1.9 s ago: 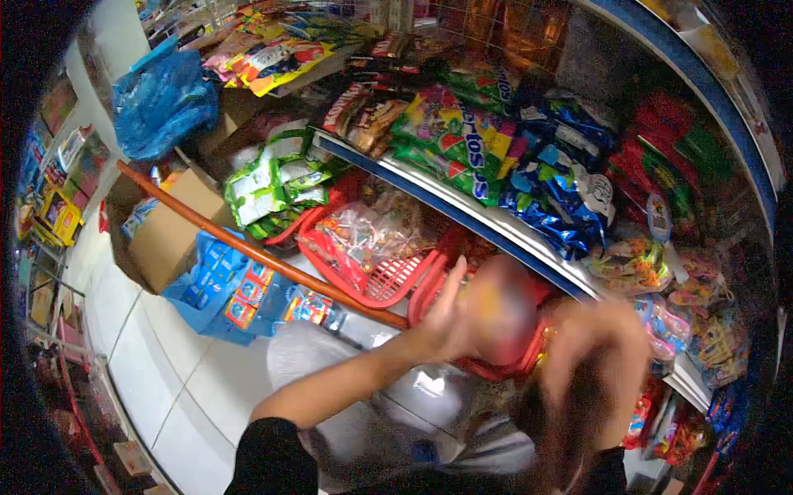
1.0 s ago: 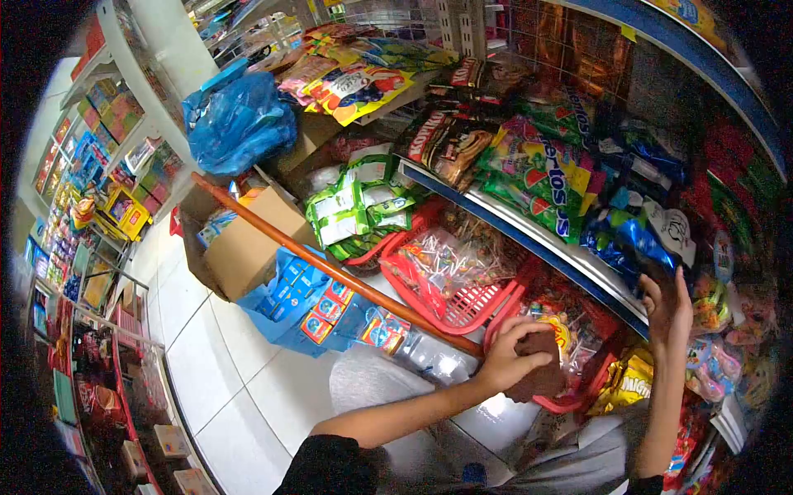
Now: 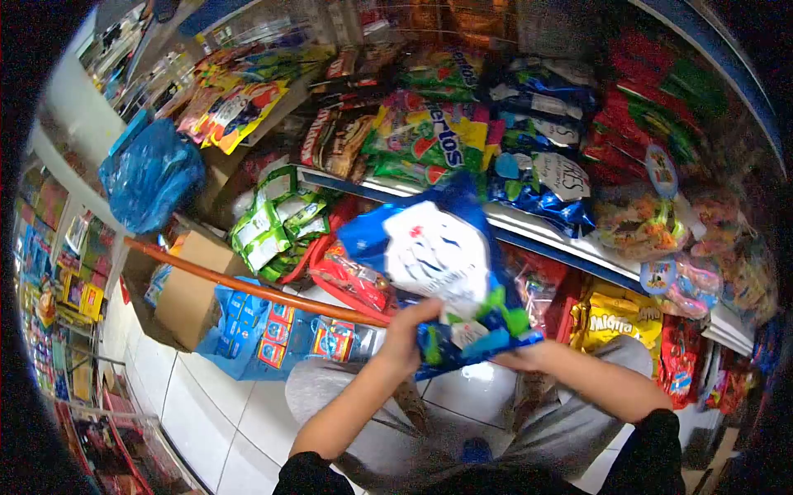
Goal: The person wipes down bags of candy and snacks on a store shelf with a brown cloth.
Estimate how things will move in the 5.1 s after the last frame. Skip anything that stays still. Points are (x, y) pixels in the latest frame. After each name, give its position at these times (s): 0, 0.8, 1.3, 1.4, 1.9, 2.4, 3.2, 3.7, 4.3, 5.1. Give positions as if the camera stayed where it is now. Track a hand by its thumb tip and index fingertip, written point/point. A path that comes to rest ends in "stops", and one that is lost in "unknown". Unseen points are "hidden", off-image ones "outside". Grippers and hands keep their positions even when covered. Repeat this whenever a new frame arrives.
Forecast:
brown cloth: hidden (496, 324) (508, 335) (437, 355) (506, 369) (487, 366) (430, 318) (443, 313) (476, 315) (519, 345)
blue FRES mint candy bag: (436, 275) (463, 302) (471, 318) (445, 294) (471, 320) (463, 327) (450, 361) (422, 304) (419, 307) (444, 280)
left hand: (433, 302)/(450, 289) (436, 281)/(460, 272) (447, 289)/(468, 282) (422, 281)/(438, 270) (452, 294)/(475, 289) (448, 298)/(470, 303) (442, 319)/(455, 307) (400, 287)/(423, 294) (384, 280)/(416, 302) (377, 277)/(419, 281)
right hand: (476, 322)/(454, 320) (484, 292)/(487, 244) (501, 278)/(508, 233) (441, 362)/(439, 307) (500, 279)/(486, 236) (476, 295)/(464, 251) (445, 384)/(431, 320) (445, 380)/(437, 308) (474, 337)/(474, 276) (506, 287)/(492, 290)

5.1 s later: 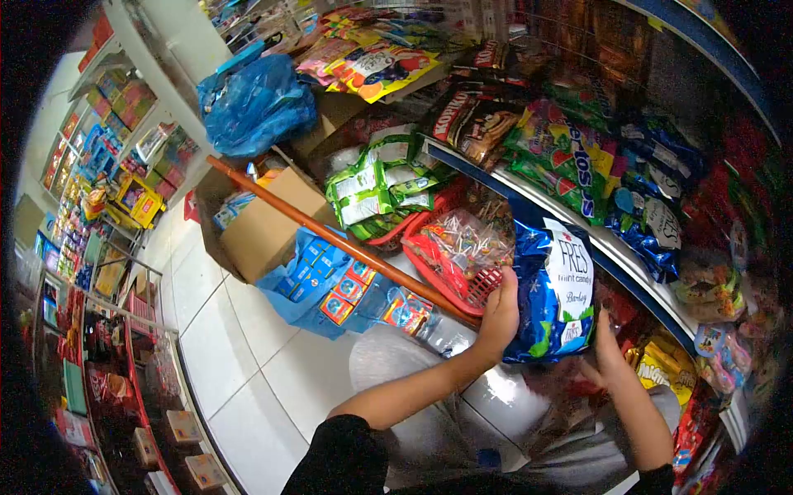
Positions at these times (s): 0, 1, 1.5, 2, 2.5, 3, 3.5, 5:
brown cloth: (585, 366) (601, 322) (597, 328) (597, 333) (596, 330) (640, 348) (562, 365) (571, 384)
blue FRES mint candy bag: (554, 285) (554, 292) (550, 298) (551, 303) (548, 299) (565, 331) (540, 407) (534, 390)
left hand: (506, 262)/(535, 278) (561, 317)/(556, 295) (560, 324)/(555, 299) (561, 330)/(558, 299) (558, 320)/(553, 296) (572, 344)/(558, 320) (568, 367)/(569, 333) (557, 370)/(551, 362)
right hand: (593, 309)/(576, 309) (569, 346)/(570, 313) (563, 350)/(562, 327) (560, 354)/(562, 324) (561, 351)/(561, 317) (651, 333)/(647, 302) (562, 392)/(566, 312) (565, 376)/(577, 343)

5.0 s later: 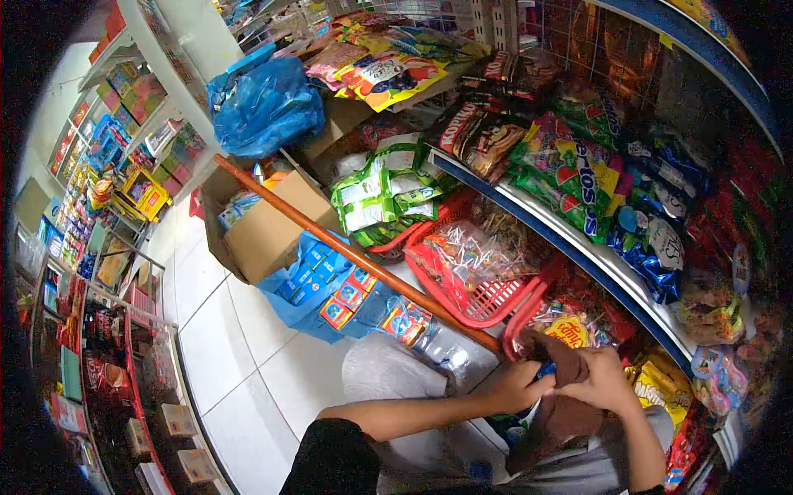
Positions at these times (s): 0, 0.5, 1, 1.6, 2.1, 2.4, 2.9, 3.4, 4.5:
brown cloth: (564, 402) (571, 369) (571, 388) (573, 382) (570, 385) (573, 378) (584, 367) (600, 365) (629, 331)
blue FRES mint candy bag: (527, 406) (535, 400) (537, 388) (531, 376) (530, 375) (534, 364) (542, 358) (540, 376) (549, 360)
left hand: (551, 388)/(546, 379) (551, 357)/(557, 357) (559, 350)/(553, 366) (542, 332)/(537, 358) (541, 328)/(540, 359) (539, 322)/(538, 353) (538, 324)/(535, 349) (536, 312)/(552, 332) (538, 298)/(553, 324)
right hand: (558, 394)/(572, 362) (564, 412)/(568, 341) (573, 371)/(580, 351) (564, 391)/(585, 354) (574, 384)/(584, 356) (578, 373)/(587, 348) (591, 357)/(608, 329) (582, 402)/(587, 349) (626, 359)/(632, 322)

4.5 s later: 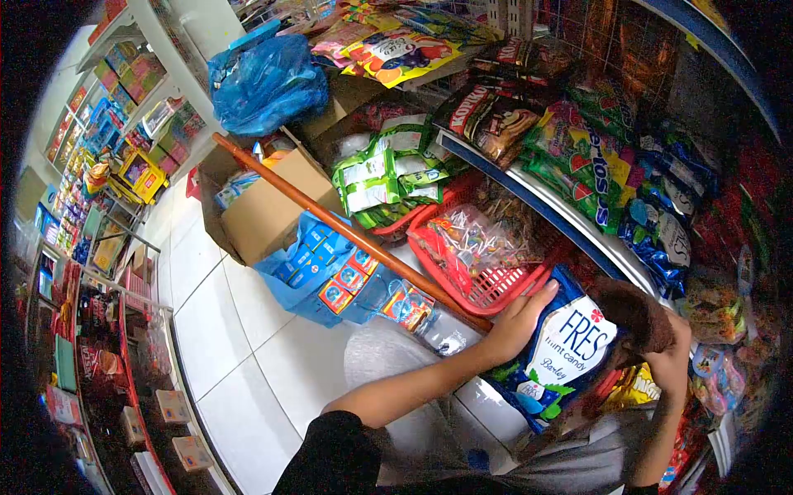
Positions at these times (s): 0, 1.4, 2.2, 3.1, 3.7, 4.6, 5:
brown cloth: (639, 324) (648, 312) (638, 315) (617, 343) (609, 327) (598, 346) (580, 339)
blue FRES mint candy bag: (560, 350) (556, 334) (557, 350) (553, 379) (558, 329) (566, 344) (541, 358)
left hand: (551, 286)/(565, 313) (536, 275)/(557, 293) (543, 286)/(559, 311) (560, 313)/(574, 330) (520, 286)/(561, 296) (543, 308)/(552, 301) (533, 316)/(554, 314)
right hand: (636, 352)/(642, 315) (641, 338)/(659, 294) (636, 341)/(650, 301) (608, 366)/(614, 326) (570, 364)/(592, 311) (585, 350)/(569, 346) (562, 376)/(583, 331)

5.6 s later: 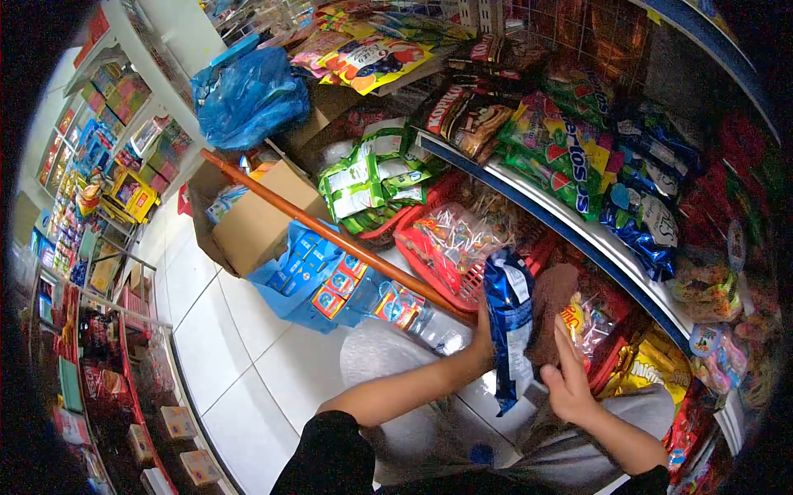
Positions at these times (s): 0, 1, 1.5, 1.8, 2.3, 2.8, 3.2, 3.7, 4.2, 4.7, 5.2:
brown cloth: (550, 319) (613, 277) (550, 314) (566, 349) (544, 377) (549, 378) (570, 386) (545, 388) (557, 383) (549, 382) (535, 390)
blue FRES mint candy bag: (509, 324) (550, 357) (516, 321) (538, 344) (522, 337) (523, 348) (538, 391) (527, 352) (533, 380) (523, 333) (513, 318)
left hand: (487, 284)/(528, 279) (535, 312)/(550, 302) (486, 263)/(519, 261) (518, 285)/(543, 281) (500, 302)/(532, 308) (504, 296)/(535, 302) (525, 335)/(555, 341) (521, 314)/(549, 324) (544, 332)/(561, 339) (511, 287)/(540, 298) (482, 275)/(523, 266)
right hand: (542, 368)/(553, 321) (581, 342)/(585, 304) (549, 356)/(552, 319) (564, 332)/(567, 307) (537, 377)/(549, 358) (539, 382)/(552, 370) (572, 344)/(580, 340) (544, 374)/(556, 364) (562, 358)/(570, 349) (548, 363)/(557, 356) (537, 369)/(546, 361)

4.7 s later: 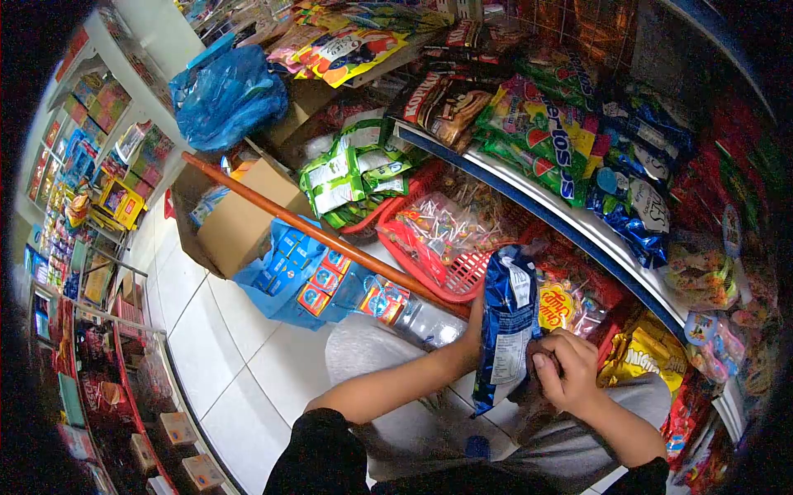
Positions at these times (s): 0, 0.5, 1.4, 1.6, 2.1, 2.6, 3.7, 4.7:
brown cloth: (535, 377) (521, 386) (551, 372) (575, 376) (552, 394) (538, 391) (523, 397) (568, 360)
blue FRES mint candy bag: (508, 325) (498, 310) (515, 341) (534, 398) (523, 371) (513, 343) (503, 318) (524, 356)
left hand: (494, 278)/(525, 289) (464, 267)/(507, 256) (490, 293)/(525, 296) (543, 350)/(562, 342) (523, 311)/(553, 314) (499, 284)/(532, 289) (468, 262)/(507, 275) (510, 299)/(546, 302)
right hand: (534, 359)/(544, 350) (523, 365)/(532, 355) (556, 341)/(567, 335) (565, 330)/(575, 326) (551, 337)/(560, 334) (537, 353)/(549, 346) (522, 366)/(532, 359) (595, 326)/(595, 325)

